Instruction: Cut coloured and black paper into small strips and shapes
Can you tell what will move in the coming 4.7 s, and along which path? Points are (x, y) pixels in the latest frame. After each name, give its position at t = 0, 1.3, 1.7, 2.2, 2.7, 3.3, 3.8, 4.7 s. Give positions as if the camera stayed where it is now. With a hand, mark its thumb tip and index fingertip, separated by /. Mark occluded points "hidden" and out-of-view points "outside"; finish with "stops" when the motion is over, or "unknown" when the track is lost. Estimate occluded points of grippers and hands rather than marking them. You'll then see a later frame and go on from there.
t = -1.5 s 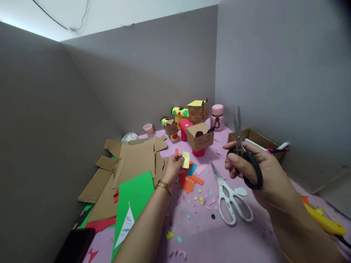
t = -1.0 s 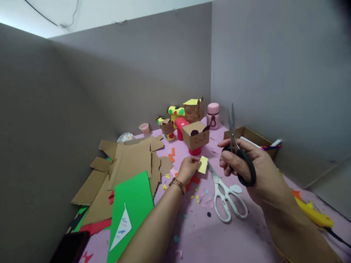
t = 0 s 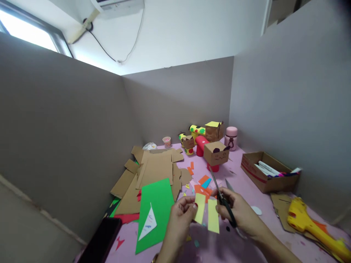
black-handled scissors: (224, 200) hidden outside stops
yellow paper strip: (200, 208) outside (179, 237) (170, 222) (170, 223) (164, 221) stops
yellow paper strip: (213, 216) outside stops
left hand: (198, 202)/(194, 200) (191, 262)/outside (178, 232)/(175, 233) (167, 219)/(166, 220) (166, 219)/(167, 219) (161, 219)/(161, 219) stops

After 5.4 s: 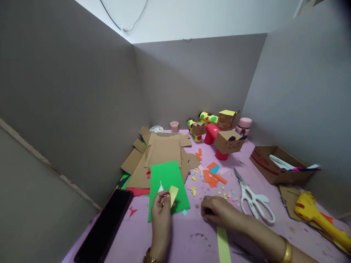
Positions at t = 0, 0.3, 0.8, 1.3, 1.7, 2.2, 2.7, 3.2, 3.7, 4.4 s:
yellow paper strip: (173, 195) (167, 195) (145, 196) (145, 198) (150, 196) (156, 195) (170, 196) (169, 195) (169, 194) (175, 197)
green paper sheet: (167, 187) (167, 187) (168, 191) (171, 156) (155, 172) stops
left hand: (171, 194)/(169, 194) (163, 194)/(161, 193) (141, 196)/(139, 197) (143, 198)/(141, 198) (149, 195)/(145, 195) (156, 195)/(153, 193) (167, 195)/(165, 193) (167, 194)/(165, 192) (165, 194)/(165, 192) (172, 195)/(170, 193)
right hand: (201, 216)/(203, 215) (196, 215)/(189, 216) (182, 202)/(182, 200) (184, 170)/(184, 167) (182, 171)/(182, 169) (188, 240)/(175, 217) (202, 239)/(189, 214) (199, 222)/(191, 200) (203, 197)/(200, 191) (199, 225)/(187, 222)

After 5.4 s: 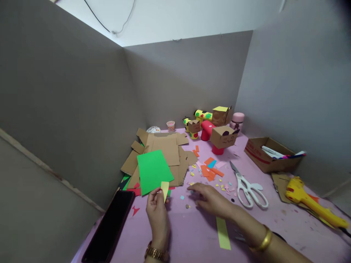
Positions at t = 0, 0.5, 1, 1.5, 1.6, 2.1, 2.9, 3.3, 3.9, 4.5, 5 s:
yellow paper strip: (165, 191) (205, 211) (213, 214) (214, 198) (214, 196) (206, 207) (206, 205) (206, 205) (206, 205) (209, 204) (205, 206)
left hand: (161, 191)/(160, 190) (198, 205)/(196, 201) (205, 225)/(216, 222) (203, 219)/(206, 210) (200, 212)/(204, 205) (201, 211)/(206, 214) (199, 205)/(201, 210) (198, 203)/(199, 208) (196, 204)/(197, 206) (204, 215)/(205, 204) (194, 214)/(199, 208)
right hand: (192, 206)/(188, 198) (206, 203)/(209, 212) (216, 204)/(214, 210) (221, 201)/(217, 205) (222, 198)/(217, 201) (215, 208)/(207, 211) (215, 203)/(212, 209) (215, 202)/(214, 208) (215, 204)/(214, 208) (210, 217)/(203, 206) (228, 215)/(212, 205)

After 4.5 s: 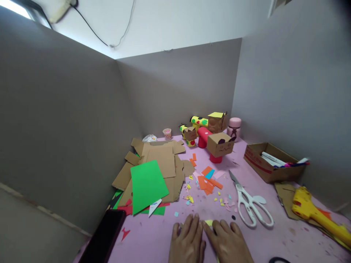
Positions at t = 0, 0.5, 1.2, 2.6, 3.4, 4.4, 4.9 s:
yellow paper strip: (207, 223) (203, 224) (211, 229) (223, 237) (226, 236) hidden (229, 244)
left hand: (202, 237)/(203, 223) (191, 236)/(197, 227) (199, 229)/(202, 236) unknown
right hand: (209, 238)/(201, 224) (229, 235)/(211, 223) (216, 233)/(211, 229) (230, 237)/(232, 252) (236, 229)/(239, 249) unknown

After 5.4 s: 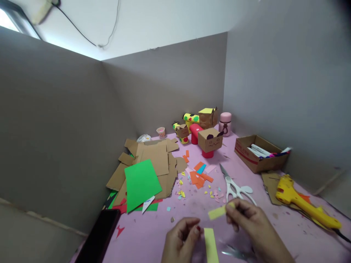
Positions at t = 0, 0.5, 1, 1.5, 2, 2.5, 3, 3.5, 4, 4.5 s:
yellow paper strip: (219, 212) (221, 206) outside (198, 262) stops
yellow paper strip: (211, 245) (202, 244) (171, 236) (197, 229) (190, 221) (188, 221) (188, 218) stops
left hand: (204, 233)/(204, 227) (202, 258)/(207, 246) (174, 222)/(174, 217) (191, 229)/(194, 235) (185, 228)/(191, 232) (185, 228)/(190, 228) (182, 224)/(185, 226) (181, 224)/(183, 225) (181, 223)/(184, 221) (183, 223)/(188, 223)
right hand: (223, 208)/(227, 221) (226, 201)/(229, 213) (200, 254)/(203, 262) (206, 219)/(207, 227) (206, 222)/(198, 223) (204, 222)/(200, 228) (204, 216)/(202, 223) (204, 217)/(203, 222) (204, 217)/(203, 220) (204, 217)/(200, 218)

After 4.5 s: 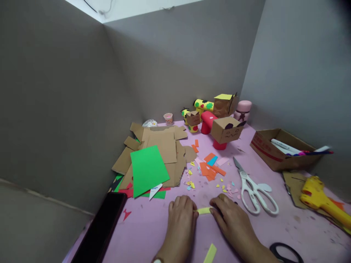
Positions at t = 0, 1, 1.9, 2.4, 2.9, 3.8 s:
yellow paper strip: (204, 210) (210, 216) (205, 205) (207, 205) (204, 205) (198, 205)
left hand: (191, 212)/(197, 213) (198, 219)/(204, 220) (197, 206)/(201, 204) (198, 211)/(206, 204) (194, 222)/(205, 204) (193, 219)/(198, 208)
right hand: (214, 208)/(210, 209) (217, 215)/(213, 208) (215, 204)/(214, 209) (218, 204)/(209, 204) (215, 222)/(201, 204) (210, 221)/(199, 210)

